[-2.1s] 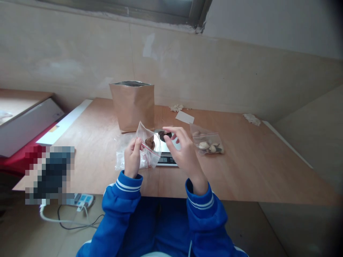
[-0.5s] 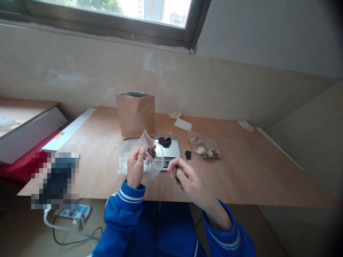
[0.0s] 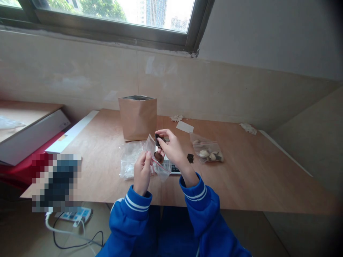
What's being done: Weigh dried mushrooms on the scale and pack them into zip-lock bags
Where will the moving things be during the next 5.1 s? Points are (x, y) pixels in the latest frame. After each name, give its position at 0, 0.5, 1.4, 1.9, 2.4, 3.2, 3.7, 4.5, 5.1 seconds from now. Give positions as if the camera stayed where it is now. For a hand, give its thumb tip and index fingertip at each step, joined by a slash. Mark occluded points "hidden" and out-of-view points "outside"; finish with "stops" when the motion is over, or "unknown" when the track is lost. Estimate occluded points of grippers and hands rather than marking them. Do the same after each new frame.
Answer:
clear zip-lock bag with red seal and small label: (158, 160) (158, 159) (151, 155) (151, 154) (158, 160) (158, 156) (164, 163) (170, 166) (173, 167)
left hand: (150, 152)/(151, 163) (150, 152)/(153, 161) (144, 149)/(145, 159) (149, 151)/(153, 154) (151, 155)/(156, 153) (146, 151)/(148, 145) (147, 154)/(145, 148) (150, 160)/(152, 158) (155, 162)/(156, 163)
right hand: (158, 138)/(157, 135) (157, 140)/(153, 137) (165, 147)/(164, 141) (154, 141)/(154, 143) (153, 151)/(158, 149) (155, 167)/(165, 141) (170, 161)/(164, 158) (185, 156)/(185, 158) (194, 152)/(189, 155)

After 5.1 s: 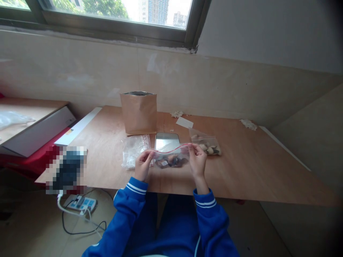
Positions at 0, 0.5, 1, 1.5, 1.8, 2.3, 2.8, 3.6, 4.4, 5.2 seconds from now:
clear zip-lock bag with red seal and small label: (171, 157) (168, 162) (168, 163) (168, 163) (168, 164) (168, 164) stops
left hand: (154, 152)/(155, 154) (153, 151)/(152, 152) (153, 152)/(152, 152) (153, 152)/(152, 153) (156, 154)/(156, 153) (156, 154)/(156, 154) (156, 154)/(156, 154) (159, 156)/(160, 156) (161, 157)/(160, 157) (162, 158)/(160, 158)
right hand: (190, 143)/(186, 147) (185, 154)/(183, 156) (188, 155)/(183, 154) (188, 156)/(185, 156) (187, 156)/(184, 156) (183, 156)/(181, 156) (184, 157)/(182, 157) (181, 157)/(179, 157) (179, 158)/(179, 158) (178, 159)/(177, 160)

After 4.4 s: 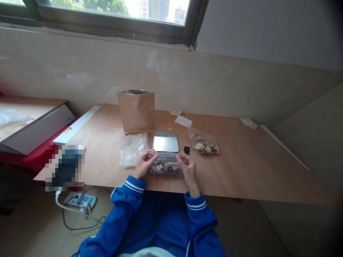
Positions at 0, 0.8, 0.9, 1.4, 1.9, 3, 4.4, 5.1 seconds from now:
clear zip-lock bag with red seal and small label: (166, 164) (166, 165) (166, 165) (165, 165) (164, 166) (157, 164) (160, 163) (200, 156)
left hand: (158, 155)/(158, 155) (159, 156)/(158, 156) (159, 156)/(158, 156) (160, 157)/(160, 157) (160, 157)/(159, 158) (157, 157)/(157, 156) (144, 149)/(151, 153) (148, 151)/(153, 154)
right hand: (177, 157)/(176, 156) (175, 158)/(175, 159) (176, 158)/(175, 159) (172, 159)/(171, 160) (173, 159)/(172, 159) (161, 156)/(162, 159) (176, 156)/(175, 159) (214, 145)/(209, 150)

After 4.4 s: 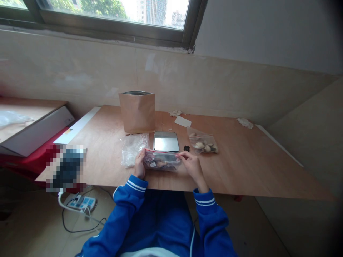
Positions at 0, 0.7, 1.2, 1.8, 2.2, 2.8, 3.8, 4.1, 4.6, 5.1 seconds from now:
clear zip-lock bag with red seal and small label: (162, 161) (200, 154) (209, 154) stops
brown paper pouch with red label: (138, 113) (138, 113) (138, 113) (138, 113) (138, 113) (138, 113) (139, 116) (141, 132) (141, 136) (143, 136)
small black dried mushroom piece: (186, 148) (186, 148) (186, 148) (180, 142) (175, 138) (168, 139) stops
left hand: (145, 149)/(152, 153) (149, 151)/(155, 154) (153, 153)/(156, 157) (149, 153)/(153, 158) (151, 153)/(155, 159) (139, 117)/(134, 103) (134, 104)/(133, 104) (133, 131)/(132, 127) (138, 144)/(138, 143) (146, 146)/(144, 148)
right hand: (176, 154)/(176, 158) (213, 144)/(208, 149) (206, 150)/(210, 144) (185, 153)/(180, 148) (176, 139)/(173, 135) (181, 144)/(174, 144) (167, 158)/(161, 162) (152, 166)/(144, 154) (143, 154)/(138, 154) unknown

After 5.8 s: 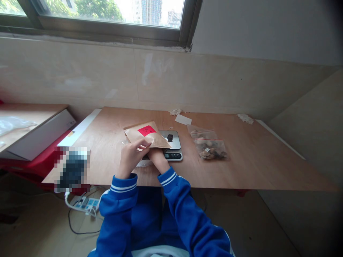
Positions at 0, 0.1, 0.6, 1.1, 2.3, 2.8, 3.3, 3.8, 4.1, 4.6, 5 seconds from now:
handful of dark and pale dried mushrooms: hidden hidden hidden (160, 148) (169, 140) stops
left hand: (149, 146)/(149, 147) (149, 146)/(149, 146) (150, 145)/(150, 145) (150, 142)/(151, 139) (136, 137)/(137, 135) (138, 137)/(139, 136) (141, 139)/(141, 138) (140, 140)/(141, 138) (139, 139)/(140, 137) (141, 139)/(141, 137) (142, 138)/(142, 138)
right hand: (141, 142)/(139, 139) (143, 143)/(139, 137) (150, 150)/(150, 140) (158, 151)/(154, 149) (181, 136)/(181, 135) (164, 150)/(159, 147) (138, 143)/(135, 140) (142, 146)/(137, 144) (145, 147)/(139, 145) (154, 148)/(149, 142) (158, 146)/(153, 143)

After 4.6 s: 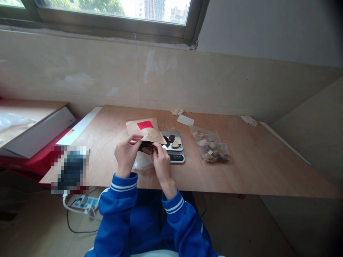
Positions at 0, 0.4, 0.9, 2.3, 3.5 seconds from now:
brown dried mushroom piece: (152, 148) (154, 148) (174, 145) (167, 145) (167, 145)
right hand: (156, 150)/(151, 144) (159, 148)/(154, 145) (175, 145)/(175, 145) (144, 150)/(141, 144) (178, 137)/(175, 135)

